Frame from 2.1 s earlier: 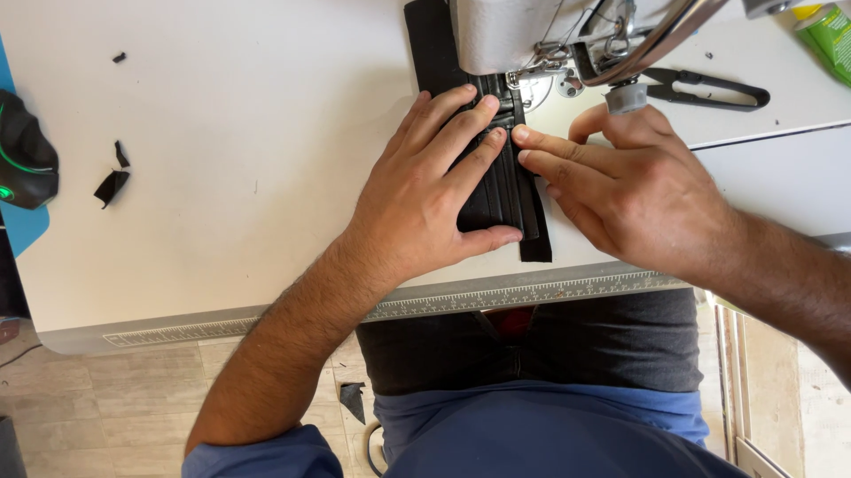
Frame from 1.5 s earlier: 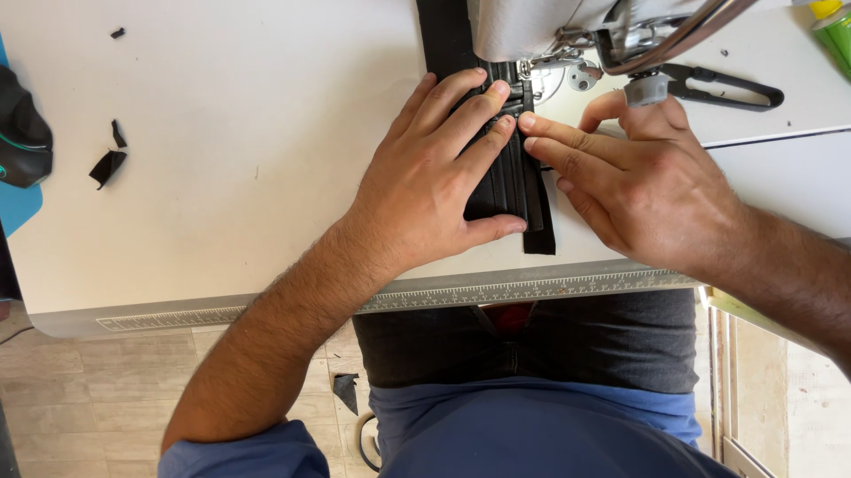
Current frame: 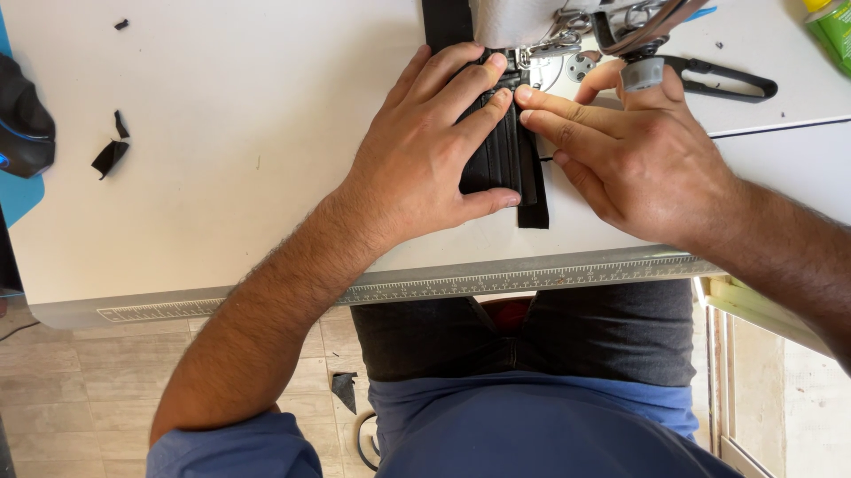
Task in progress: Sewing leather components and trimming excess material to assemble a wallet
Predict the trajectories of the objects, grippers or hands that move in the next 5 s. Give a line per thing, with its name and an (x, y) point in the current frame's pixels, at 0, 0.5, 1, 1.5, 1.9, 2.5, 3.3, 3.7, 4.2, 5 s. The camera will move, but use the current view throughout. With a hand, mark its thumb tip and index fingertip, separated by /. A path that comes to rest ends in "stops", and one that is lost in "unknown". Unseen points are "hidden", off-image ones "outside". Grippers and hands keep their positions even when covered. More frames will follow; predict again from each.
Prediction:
black leather wallet: (487, 88) (485, 82) (485, 74) (485, 76) (487, 71) (488, 67) (486, 60) (486, 59) (489, 57) (494, 55)
left hand: (515, 206)/(505, 95) (517, 199)/(503, 92) (521, 191)/(504, 83) (520, 188)/(503, 83) (519, 190)/(506, 80) (518, 186)/(505, 78) (516, 174)/(503, 68) (522, 163)/(501, 68) (528, 163)/(523, 120) (533, 163)/(503, 117)
right hand: (566, 148)/(531, 113) (568, 143)/(532, 106) (566, 142)/(531, 98) (558, 147)/(535, 113) (562, 153)/(534, 111) (565, 153)/(533, 106) (579, 144)/(554, 110) (578, 148)/(557, 128) (570, 135)/(559, 125) (559, 152)/(537, 134)

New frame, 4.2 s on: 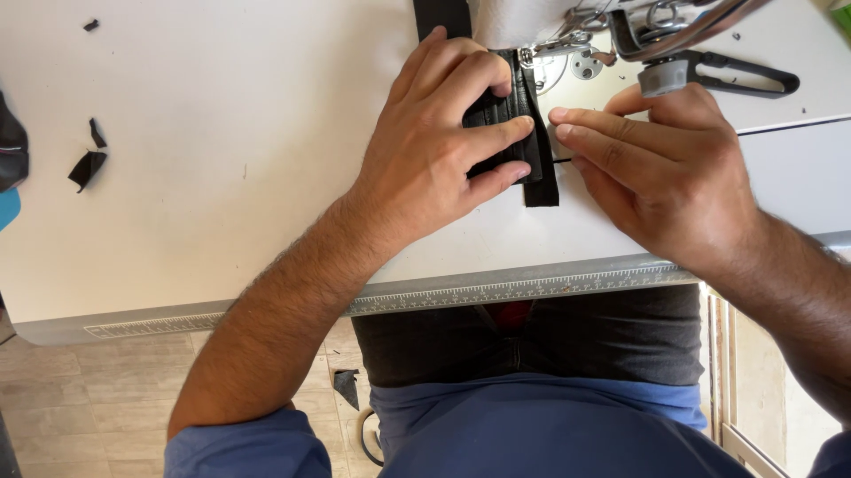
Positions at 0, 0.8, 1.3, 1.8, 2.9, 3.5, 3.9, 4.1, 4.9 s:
black leather wallet: (484, 58) (490, 56) (490, 58) (487, 54) (493, 70) (497, 76) (499, 83) (501, 83) (490, 77)
left hand: (528, 171)/(522, 126) (533, 170)/(500, 124) (533, 171)/(501, 123) (527, 164)/(499, 114) (526, 138)/(508, 95) (528, 134)/(524, 96) (526, 134)/(530, 106) (531, 130)/(527, 108) (521, 125)/(522, 97)
right hand: (573, 141)/(561, 131) (561, 160)/(538, 142) (567, 158)/(537, 136) (559, 150)/(533, 128) (558, 179)/(559, 157) (556, 177)/(539, 159) (574, 177)/(552, 156) (565, 179)/(534, 153) (552, 183)/(530, 146)

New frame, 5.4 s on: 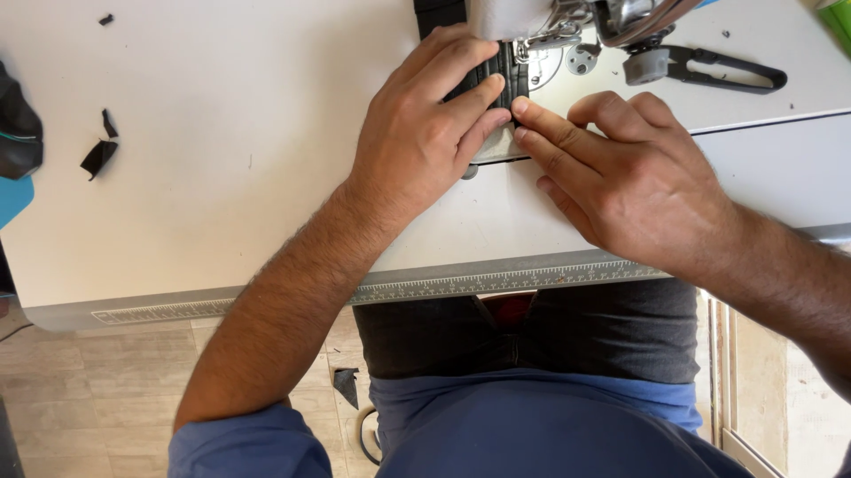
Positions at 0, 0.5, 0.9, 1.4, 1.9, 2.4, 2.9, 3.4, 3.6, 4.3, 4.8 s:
left hand: (513, 106)/(493, 82) (492, 94)/(518, 73) (503, 109)/(519, 75) (503, 98)/(512, 80) (506, 100)/(512, 79) (502, 92)/(517, 85) (508, 93)/(516, 88) (500, 92)/(517, 87) (506, 92)/(515, 88) (502, 85)/(512, 78) (472, 73)/(480, 82)
right hand: (540, 161)/(521, 123) (540, 164)/(523, 122) (560, 157)/(536, 127) (555, 156)/(550, 139) (538, 121)/(556, 137) (537, 117)/(561, 150) (533, 166)/(527, 124) (542, 157)/(528, 120) (543, 154)/(527, 115) (542, 139)/(526, 113) (544, 137)/(524, 105)

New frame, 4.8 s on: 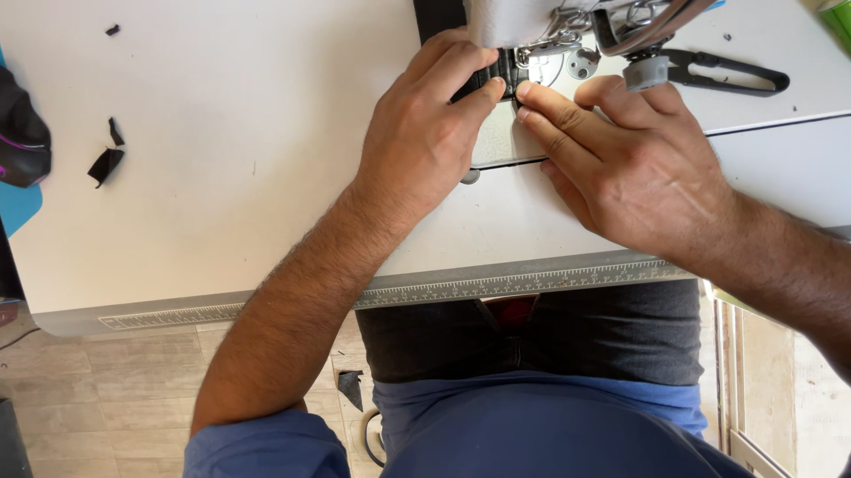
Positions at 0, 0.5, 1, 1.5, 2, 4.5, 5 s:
black leather wallet: (481, 66) (486, 62) (484, 65) (481, 61) (478, 54) (326, 163) (326, 163)
left hand: (475, 77)/(483, 85) (483, 71)/(487, 74) (494, 74)/(494, 72) (494, 72)/(492, 63) (502, 62)/(497, 25) (463, 315)/(431, 269) (515, 419)/(477, 411)
right hand: (547, 140)/(527, 109) (543, 149)/(530, 105) (545, 151)/(532, 109) (544, 144)/(527, 110) (595, 140)/(607, 86) unknown

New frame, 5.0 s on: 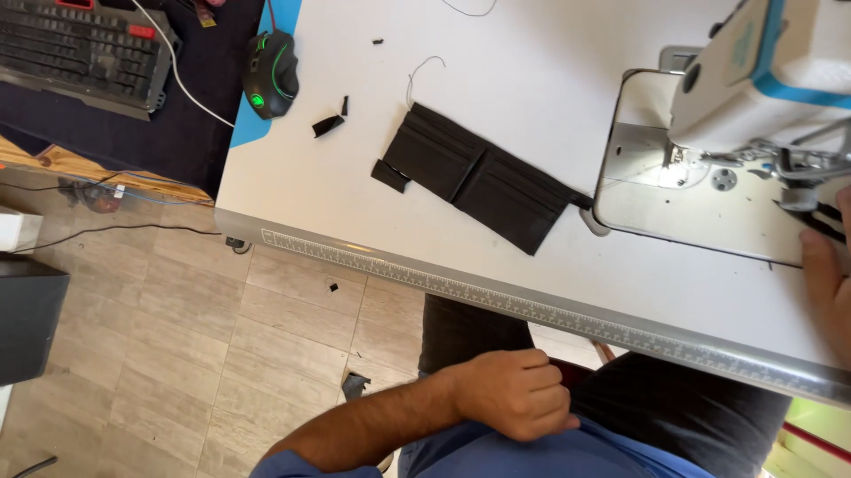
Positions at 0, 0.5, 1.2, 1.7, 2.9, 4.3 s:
black leather wallet: (475, 177) (463, 171) (496, 189) (507, 208) (490, 215) (521, 234)
black thread snips: (838, 223) (831, 220) (666, 292) (622, 252) (605, 235) (727, 382)
left hand: (586, 420)/(547, 407) (560, 188)/(571, 143) (609, 193)/(608, 196) (625, 200)/(622, 201) (604, 193)/(603, 196) (578, 204)/(632, 181)

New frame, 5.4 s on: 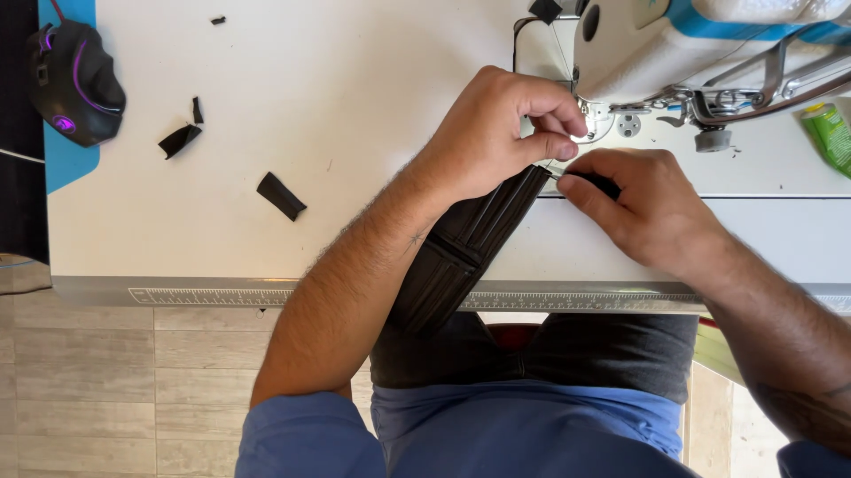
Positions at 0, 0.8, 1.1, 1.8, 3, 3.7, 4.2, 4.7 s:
black leather wallet: (460, 247) (455, 241) (455, 241) (437, 265) (433, 268) (496, 407) (502, 379) (504, 300)
black thread snips: (592, 182) (674, 155) (734, 150) stops
left hand: (582, 152)/(580, 139) (465, 58)/(478, 29) (470, 38)/(479, 16) (419, 224)/(413, 183) (363, 294)/(344, 264) outside (343, 398)/(333, 442) (503, 366)/(478, 303)
right hand: (566, 181)/(569, 188) (647, 160)/(674, 159) (670, 221)/(699, 189) (463, 347)/(457, 350) (519, 274)/(521, 233) (660, 421)/(652, 432) (652, 473)/(663, 465) (562, 449)/(577, 432)

